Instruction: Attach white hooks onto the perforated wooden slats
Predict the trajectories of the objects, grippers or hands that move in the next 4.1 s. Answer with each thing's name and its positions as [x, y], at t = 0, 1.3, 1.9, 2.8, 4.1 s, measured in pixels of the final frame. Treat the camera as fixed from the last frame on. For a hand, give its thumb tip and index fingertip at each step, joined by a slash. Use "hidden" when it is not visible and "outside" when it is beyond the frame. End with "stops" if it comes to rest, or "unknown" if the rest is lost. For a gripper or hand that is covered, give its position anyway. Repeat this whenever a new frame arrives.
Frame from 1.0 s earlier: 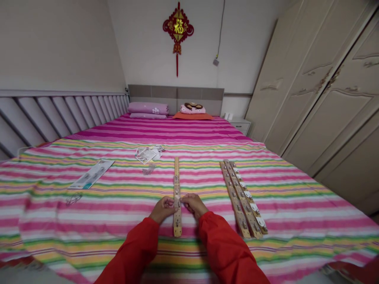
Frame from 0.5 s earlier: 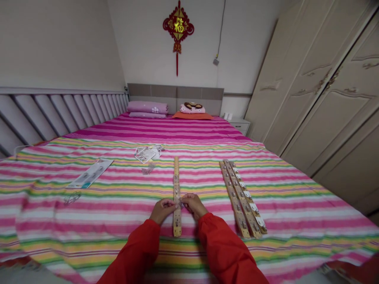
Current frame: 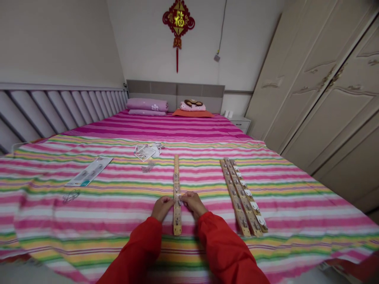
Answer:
clear adhesive hook: [179, 201] [178, 200] [179, 202] [179, 204] [178, 211]
left hand: [175, 200]/[172, 203] [178, 205]/[178, 196] [177, 204]/[177, 195] [177, 206]/[175, 196] [171, 185]/[172, 178]
right hand: [180, 196]/[184, 199] [179, 196]/[184, 200] [181, 204]/[184, 205] [180, 207]/[183, 202] [182, 185]/[181, 181]

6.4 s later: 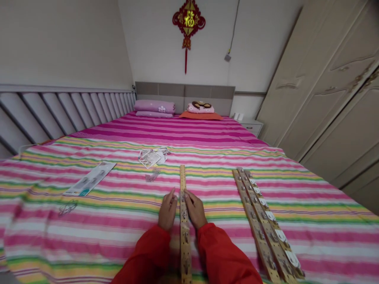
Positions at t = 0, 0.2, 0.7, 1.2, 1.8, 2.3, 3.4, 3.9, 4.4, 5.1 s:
clear adhesive hook: [150, 177] [150, 177] [152, 178] [160, 183] [157, 183] [168, 186] [176, 178] [182, 181] stops
left hand: [175, 196]/[176, 188] [161, 183]/[160, 179] [154, 179]/[153, 179] [164, 184]/[162, 184] [158, 185]/[156, 187] [165, 188]/[166, 188] [164, 188]/[164, 179] [159, 189]/[162, 182] [163, 189]/[168, 184] [175, 191]/[182, 183]
right hand: [186, 194]/[183, 189] [188, 192]/[187, 186] [190, 192]/[186, 189] [191, 191]/[186, 193] [189, 192]/[186, 195] [172, 185]/[174, 189] [179, 179]/[177, 182] [185, 178]/[186, 182] unknown

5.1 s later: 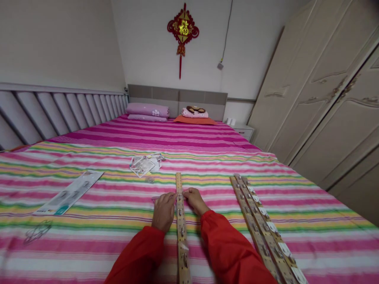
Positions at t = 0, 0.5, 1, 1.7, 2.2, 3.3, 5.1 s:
clear adhesive hook: [155, 200] [155, 200] [155, 200] [155, 200] [155, 200] [154, 195] [174, 176]
left hand: [171, 204]/[179, 194] [172, 205]/[180, 194] [172, 205]/[180, 194] [172, 206]/[180, 194] [171, 206]/[179, 196] [160, 201]/[164, 191] [174, 179]/[171, 178]
right hand: [182, 191]/[186, 196] [182, 193]/[185, 196] [181, 193]/[185, 196] [182, 191]/[182, 189] [182, 196]/[175, 192] [190, 209]/[181, 198] unknown

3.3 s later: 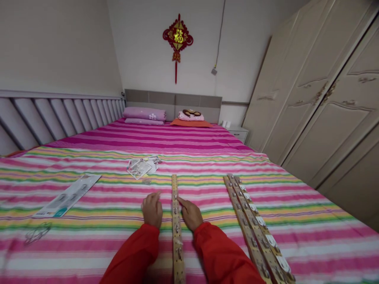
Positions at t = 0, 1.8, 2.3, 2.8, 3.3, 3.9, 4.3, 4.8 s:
clear adhesive hook: [151, 196] [170, 177] [177, 177] [177, 178] [174, 180] stops
left hand: [156, 201]/[161, 192] [169, 180]/[167, 180] [174, 183]/[174, 183] [175, 182]/[174, 182] [173, 179]/[170, 177] [170, 178]/[167, 179] [169, 178]/[169, 176] [173, 181]/[172, 179]

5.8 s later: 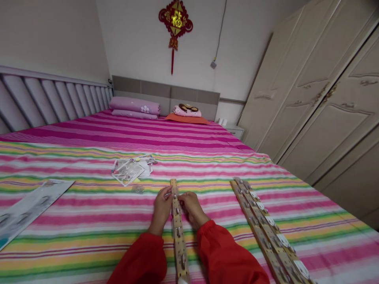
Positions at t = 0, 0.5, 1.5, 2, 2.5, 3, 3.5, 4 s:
clear adhesive hook: [138, 189] [138, 189] [138, 189] [139, 190] [158, 181] [169, 184] [170, 184] [172, 187]
left hand: [174, 193]/[172, 187] [173, 193]/[172, 187] [174, 193]/[172, 187] [146, 187]/[128, 183] [160, 184]/[156, 174] [170, 189]/[169, 177] [171, 192]/[169, 175] [174, 193]/[173, 175]
right hand: [179, 198]/[183, 199] [181, 192]/[176, 191] [178, 194]/[179, 185] [179, 195]/[180, 188] [183, 193]/[182, 186] [186, 187]/[181, 188] [183, 184]/[177, 189] [179, 182]/[179, 188]

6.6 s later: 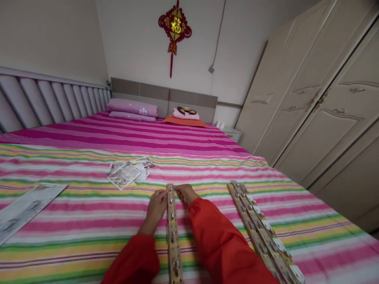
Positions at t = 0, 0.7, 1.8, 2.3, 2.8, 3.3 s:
perforated wooden slat: [173, 230] [173, 230] [182, 250] [238, 244] [250, 256] outside
clear adhesive hook: [176, 267] [176, 267] [176, 267] [236, 261] [251, 275] hidden
clear adhesive hook: [172, 215] [172, 215] [172, 215] [224, 209] [237, 222] outside
clear adhesive hook: [171, 200] [171, 200] [171, 200] [221, 195] [234, 208] outside
clear adhesive hook: [171, 189] [172, 196] [172, 196] [225, 188] [237, 199] outside
left hand: [164, 195]/[171, 190] [160, 207]/[159, 195] [155, 244]/[157, 230] [153, 247]/[157, 237] outside/[152, 280] unknown
right hand: [173, 186]/[177, 188] [195, 240]/[201, 256] outside outside outside unknown

